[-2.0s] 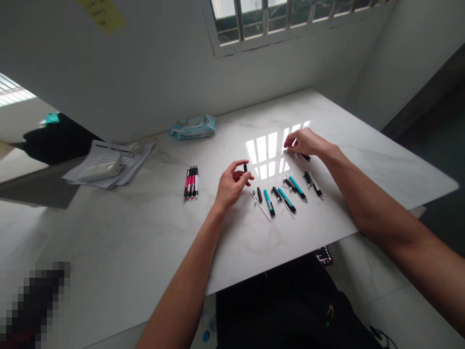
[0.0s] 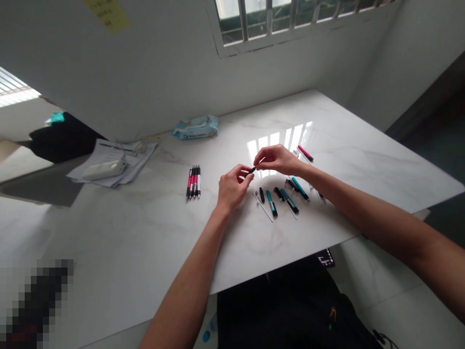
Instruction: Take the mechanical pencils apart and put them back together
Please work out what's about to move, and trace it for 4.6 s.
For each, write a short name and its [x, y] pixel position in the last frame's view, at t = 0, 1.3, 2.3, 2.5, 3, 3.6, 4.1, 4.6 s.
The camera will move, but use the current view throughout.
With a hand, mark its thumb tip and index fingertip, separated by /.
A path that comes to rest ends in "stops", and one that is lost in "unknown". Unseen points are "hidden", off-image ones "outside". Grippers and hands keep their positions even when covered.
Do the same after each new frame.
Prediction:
black pencil grip section: [251, 171] [251, 172] [252, 171] [253, 171] [252, 171] [243, 167] [235, 165] [233, 164]
left hand: [254, 175]/[253, 173] [256, 175]/[254, 173] [255, 175]/[254, 173] [256, 175]/[254, 174] [255, 176]/[254, 174] [245, 162]/[243, 165] [239, 160]/[236, 162] [243, 162]/[239, 162]
right hand: [256, 169]/[256, 165] [254, 168]/[256, 170] [256, 168]/[260, 171] [256, 167]/[262, 174] [256, 169]/[259, 171] [268, 157]/[266, 156] [302, 153]/[293, 142] [303, 146]/[300, 142]

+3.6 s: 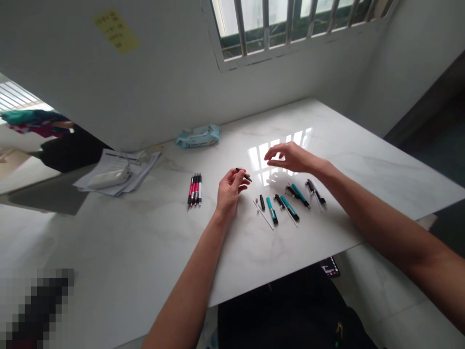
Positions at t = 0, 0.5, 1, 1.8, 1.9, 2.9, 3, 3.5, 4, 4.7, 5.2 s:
black pencil grip section: [243, 174] [236, 172] [234, 171] [251, 175] [251, 174] [245, 171] [245, 172] [243, 171] [245, 172] [245, 172] [254, 177]
red pencil barrel: [305, 160] [305, 160] [310, 157] [256, 175] [254, 176] [248, 173] [248, 174] [245, 173] [246, 175] [247, 174] [258, 177]
left hand: [245, 170]/[244, 172] [240, 168]/[237, 169] [244, 170]/[240, 169] [260, 177]/[259, 178] [259, 176]/[257, 177] [253, 172]/[251, 173] [253, 172]/[251, 173] [252, 172]/[250, 172] [254, 173]/[251, 173] [254, 173]/[252, 174] [259, 180]/[259, 178]
right hand: [268, 164]/[266, 163] [302, 160]/[293, 148] [303, 153]/[300, 148] [253, 174]/[255, 165] [256, 165]/[257, 160] [296, 157]/[296, 155] [295, 158]/[296, 156] unknown

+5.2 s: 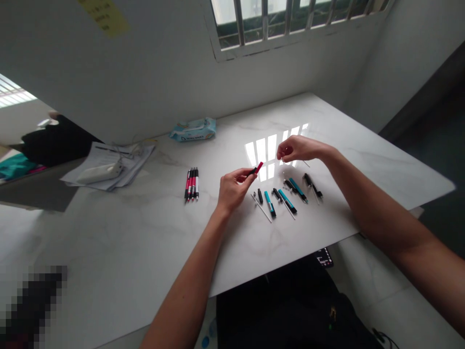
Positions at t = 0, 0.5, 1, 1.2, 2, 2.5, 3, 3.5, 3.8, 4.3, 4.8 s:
thin white inner tube: [305, 163] hidden hidden hidden [302, 156] [298, 153] [297, 150] [288, 140] [285, 131] [271, 143] [264, 151]
right hand: [282, 162]/[280, 162] [265, 164]/[267, 159] [261, 165]/[262, 158] [260, 167]/[261, 160] [303, 160]/[303, 155] [302, 159]/[305, 156] [302, 152]/[303, 150] [286, 142]/[285, 140] [281, 131]/[280, 133] [268, 143]/[264, 143] [263, 147]/[260, 145]

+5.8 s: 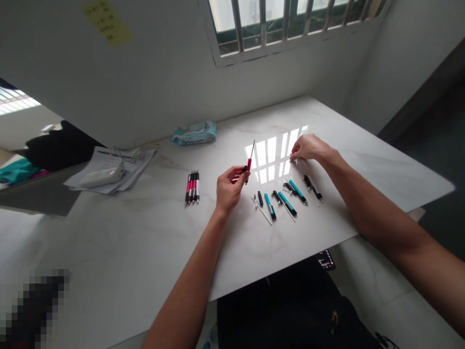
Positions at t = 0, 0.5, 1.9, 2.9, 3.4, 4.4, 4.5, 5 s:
black pencil grip section: [245, 170] [245, 172] [244, 178] [245, 178] [243, 179] [246, 178] stops
thin white inner tube: [252, 150] [256, 153] [260, 165] [261, 167] [261, 165] [262, 169] [262, 166] [260, 164]
left hand: [251, 171]/[248, 169] [251, 173]/[249, 171] [247, 180]/[248, 179] [247, 180]/[249, 179] [246, 180]/[248, 179] [249, 180]/[251, 180] [250, 180]/[251, 179] [253, 180]/[254, 178]
right hand: [291, 160]/[293, 155] [289, 158]/[287, 156] [267, 161]/[266, 155] [266, 162]/[266, 157] [269, 159]/[269, 152] [265, 167]/[264, 163] [264, 168]/[263, 164] [253, 177]/[252, 179]

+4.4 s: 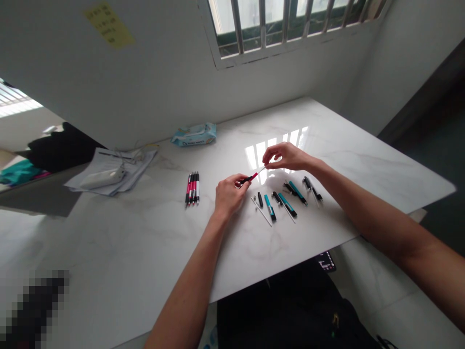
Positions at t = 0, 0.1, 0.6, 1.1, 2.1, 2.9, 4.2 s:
black pencil grip section: [246, 179] [246, 180] [250, 179] [250, 155] [274, 146] [265, 160] [257, 170]
red pencil barrel: [252, 177] [252, 178] [255, 176] [249, 174] stops
left hand: [249, 181]/[251, 181] [250, 181]/[251, 180] [253, 181]/[254, 180] [249, 178]/[249, 179] [240, 179]/[241, 179] stops
right hand: [265, 168]/[264, 164] [264, 169]/[263, 165] [252, 178]/[252, 181] [256, 157]/[256, 155] [270, 150]/[268, 147] [265, 164]/[263, 162] [261, 171]/[258, 167]

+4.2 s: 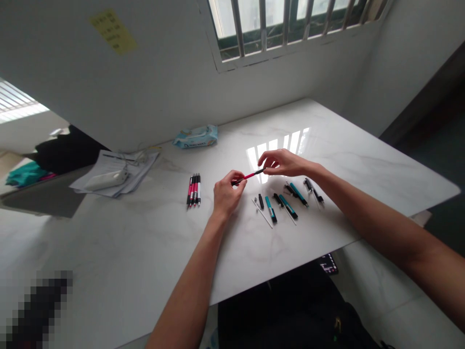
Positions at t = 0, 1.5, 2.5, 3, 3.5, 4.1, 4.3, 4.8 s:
black pencil grip section: [258, 172] [257, 172] [256, 174] [255, 174] [254, 179] [250, 181] [250, 180] [255, 172]
red pencil barrel: [247, 176] [247, 179] [247, 179] [246, 180] [247, 183] [238, 187] [240, 187] [244, 178]
left hand: [245, 180]/[245, 179] [248, 182]/[249, 180] [248, 183]/[250, 180] [248, 182]/[249, 180] [251, 182]/[250, 176] [230, 166]/[235, 167] [234, 167]/[241, 169] [244, 180]/[249, 176]
right hand: [262, 173]/[259, 169] [260, 170]/[265, 174] [259, 170]/[263, 173] [259, 173]/[263, 175] [258, 179]/[257, 180] [254, 180]/[254, 182] [254, 179]/[254, 181] [260, 170]/[260, 172]

